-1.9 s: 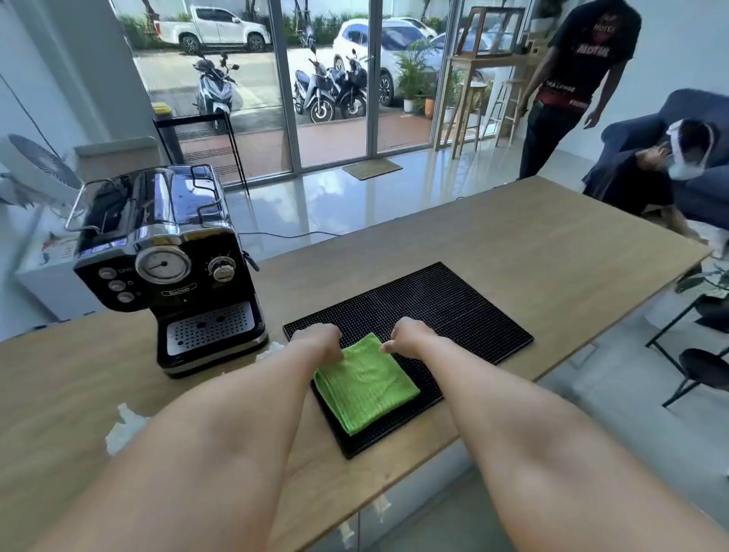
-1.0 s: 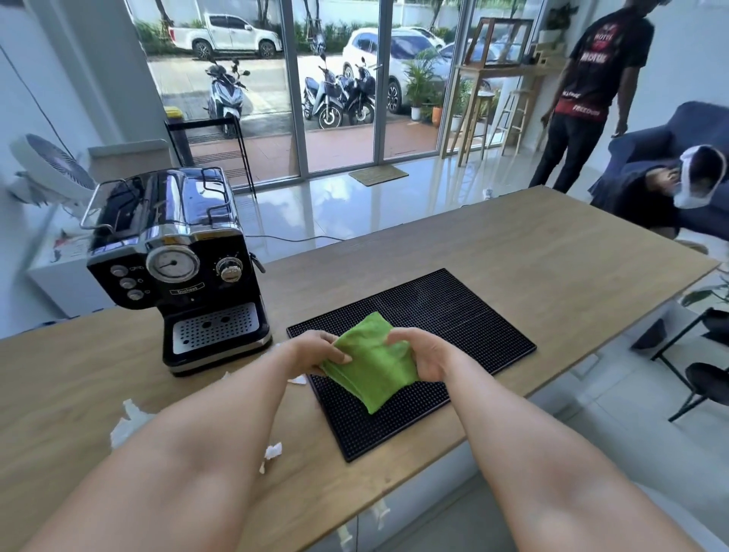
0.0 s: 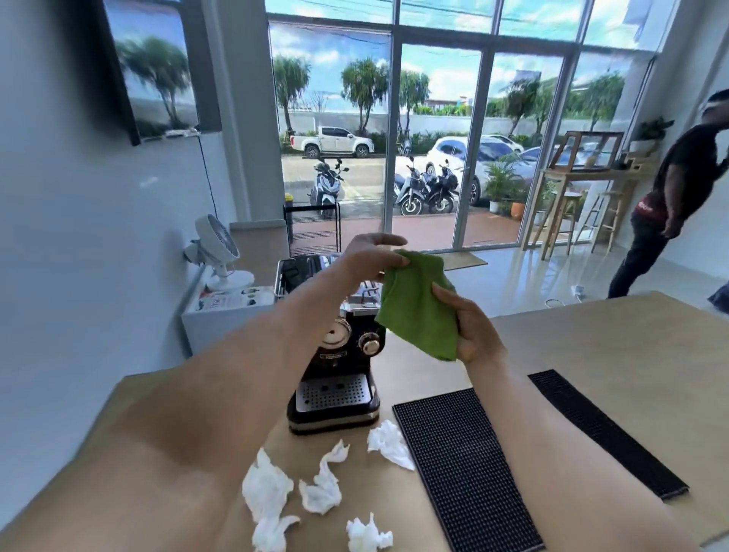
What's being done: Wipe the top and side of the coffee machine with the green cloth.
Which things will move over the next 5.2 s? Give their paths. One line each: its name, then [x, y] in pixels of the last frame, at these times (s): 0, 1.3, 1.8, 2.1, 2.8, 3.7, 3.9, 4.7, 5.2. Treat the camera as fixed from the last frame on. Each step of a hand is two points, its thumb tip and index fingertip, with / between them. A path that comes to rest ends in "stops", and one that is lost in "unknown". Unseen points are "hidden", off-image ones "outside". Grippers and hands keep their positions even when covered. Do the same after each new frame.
green cloth: [418, 305] [300, 246] [319, 255] [310, 265] [319, 291] [314, 272] [314, 289] [310, 237] [286, 254]
left hand: [406, 264]/[407, 247] [284, 261]/[294, 276] [280, 260]/[296, 271] [280, 261]/[296, 276] [279, 262]/[280, 276] stops
right hand: [432, 288]/[415, 279] [299, 251]/[309, 264] [295, 259]/[298, 264] [299, 276]/[300, 285] [322, 293]/[334, 305] [287, 276]/[293, 266] [292, 311]/[295, 279] [320, 232]/[299, 227] [291, 254]/[287, 263]

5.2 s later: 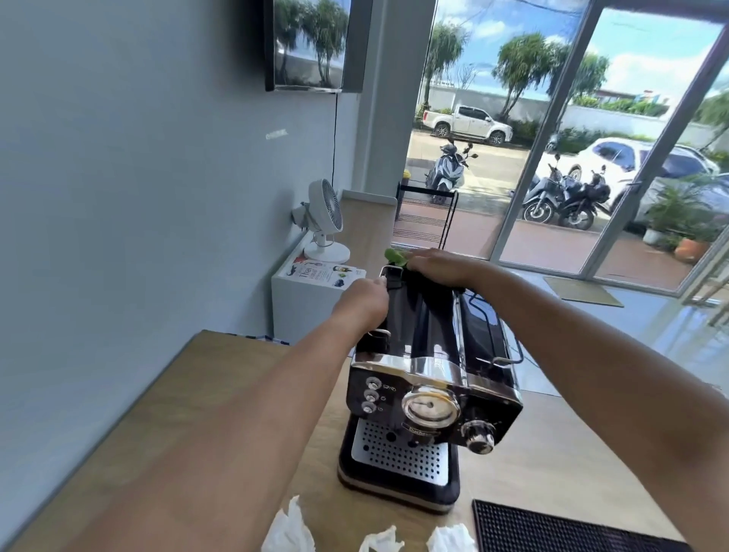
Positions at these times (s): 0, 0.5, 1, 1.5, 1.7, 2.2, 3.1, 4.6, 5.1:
green cloth: [396, 258] [391, 264] [395, 263] [399, 261] [401, 261] [405, 324] [444, 307] [400, 301] [410, 367]
left hand: [373, 283]/[379, 297] [377, 282]/[383, 298] [376, 278]/[373, 295] [373, 286]/[381, 299] [374, 288]/[383, 298] [373, 286]/[375, 295] [377, 283]/[380, 300] [387, 274]/[380, 289] [383, 289]/[379, 299]
right hand: [403, 261]/[394, 268] [391, 252]/[388, 266] [436, 257]/[436, 273] [457, 271]/[457, 272] [413, 264]/[410, 267] [423, 335]/[399, 323] [474, 331]/[458, 313] [400, 303]/[390, 289] [389, 389]/[365, 364]

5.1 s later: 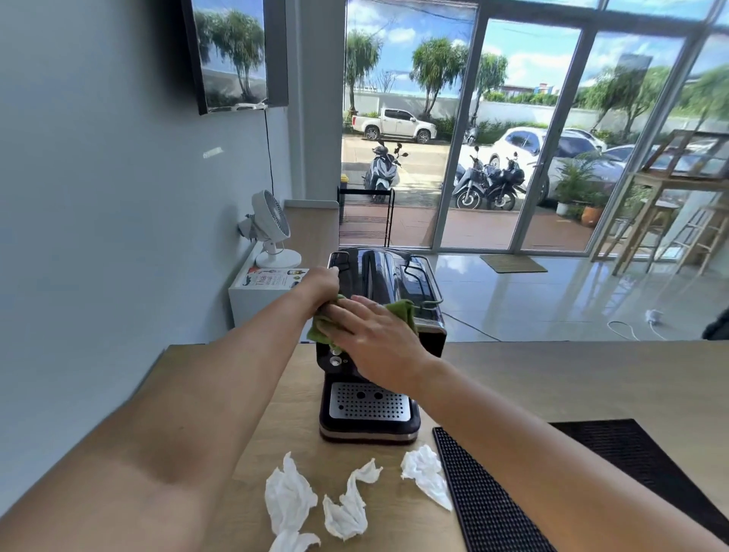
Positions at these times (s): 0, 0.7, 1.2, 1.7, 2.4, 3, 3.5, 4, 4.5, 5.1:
green cloth: [362, 320] [435, 329] [423, 330] [418, 328] [451, 285] [382, 256] [387, 259] [391, 261] [410, 254] [425, 294]
right hand: [349, 337]/[328, 326] [464, 359]/[438, 335] [452, 348]/[424, 336] [443, 345]/[417, 330] [459, 248]/[447, 231] [364, 267]/[368, 253] [355, 244]/[355, 256] [378, 243]/[378, 252] [413, 243]/[402, 252] [435, 294]/[413, 294]

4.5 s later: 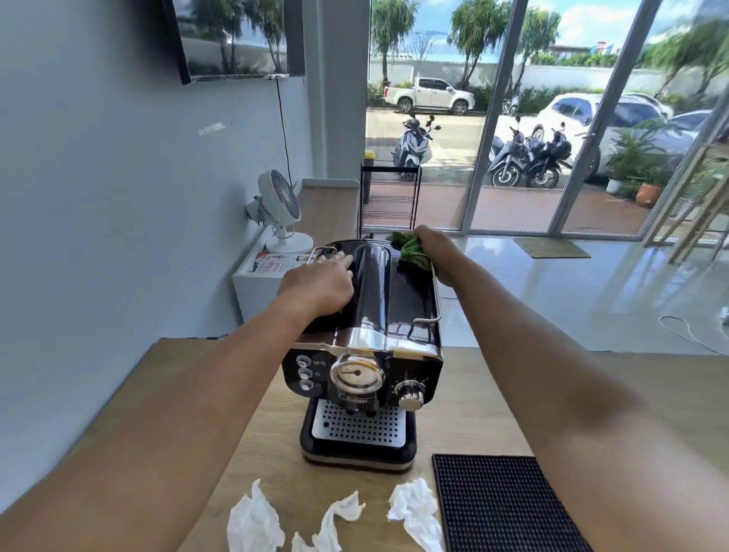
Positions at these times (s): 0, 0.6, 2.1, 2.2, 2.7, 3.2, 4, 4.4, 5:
green cloth: [411, 249] [424, 301] [359, 279] [358, 286] [395, 387] [365, 265] [338, 287] [324, 280] [342, 300]
left hand: [345, 268]/[348, 249] [349, 268]/[352, 251] [324, 280]/[321, 246] [322, 282]/[321, 245] [308, 286]/[307, 254] [312, 287]/[310, 253] [312, 270]/[306, 249] stops
right hand: [416, 235]/[401, 247] [436, 302]/[410, 300] [384, 290]/[375, 283] [383, 307]/[374, 295] [399, 363]/[379, 368] [380, 243]/[384, 220] [345, 290]/[331, 282] [319, 301]/[303, 291] [347, 305]/[331, 294]

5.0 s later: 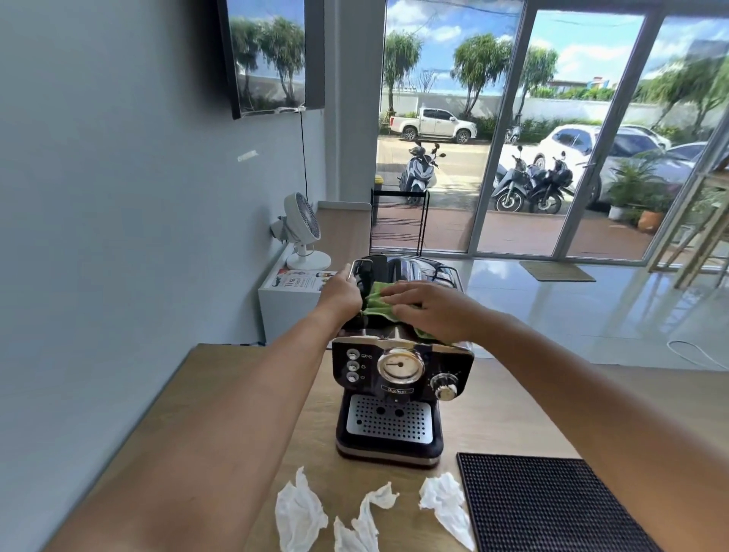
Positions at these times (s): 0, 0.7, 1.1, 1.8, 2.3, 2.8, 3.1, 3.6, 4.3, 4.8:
green cloth: [384, 304] [386, 297] [396, 340] [440, 349] [507, 291] [381, 290] [385, 273] [370, 260] [392, 256] [424, 262]
left hand: [351, 279]/[346, 265] [350, 282]/[346, 265] [350, 288]/[353, 284] [349, 286]/[346, 264] [350, 286]/[348, 263] [354, 284]/[349, 266] [351, 285]/[346, 262] stops
right hand: [390, 307]/[373, 299] [372, 308]/[367, 293] [415, 355]/[394, 336] [465, 371]/[436, 354] [528, 294]/[510, 272] [388, 291]/[384, 274] [398, 271]/[397, 253] [376, 250]/[381, 261] [389, 250]/[391, 265] [429, 264]/[427, 255]

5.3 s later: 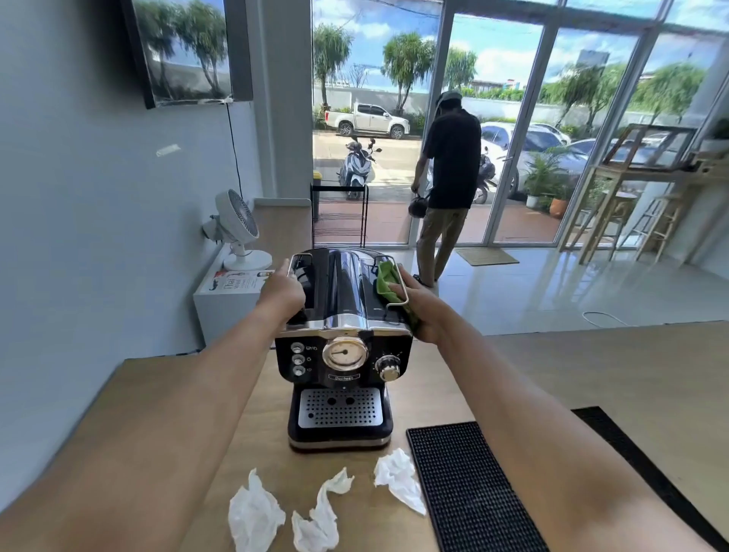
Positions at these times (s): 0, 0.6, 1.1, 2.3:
green cloth: [388, 282] [407, 343] [352, 246] [401, 299]
left hand: [290, 275]/[286, 258] [291, 282]/[286, 260] [289, 285]/[286, 268] [290, 289]/[303, 272]
right hand: [385, 287]/[388, 265] [406, 345]/[396, 314] [362, 247]/[341, 237] [408, 281]/[392, 275]

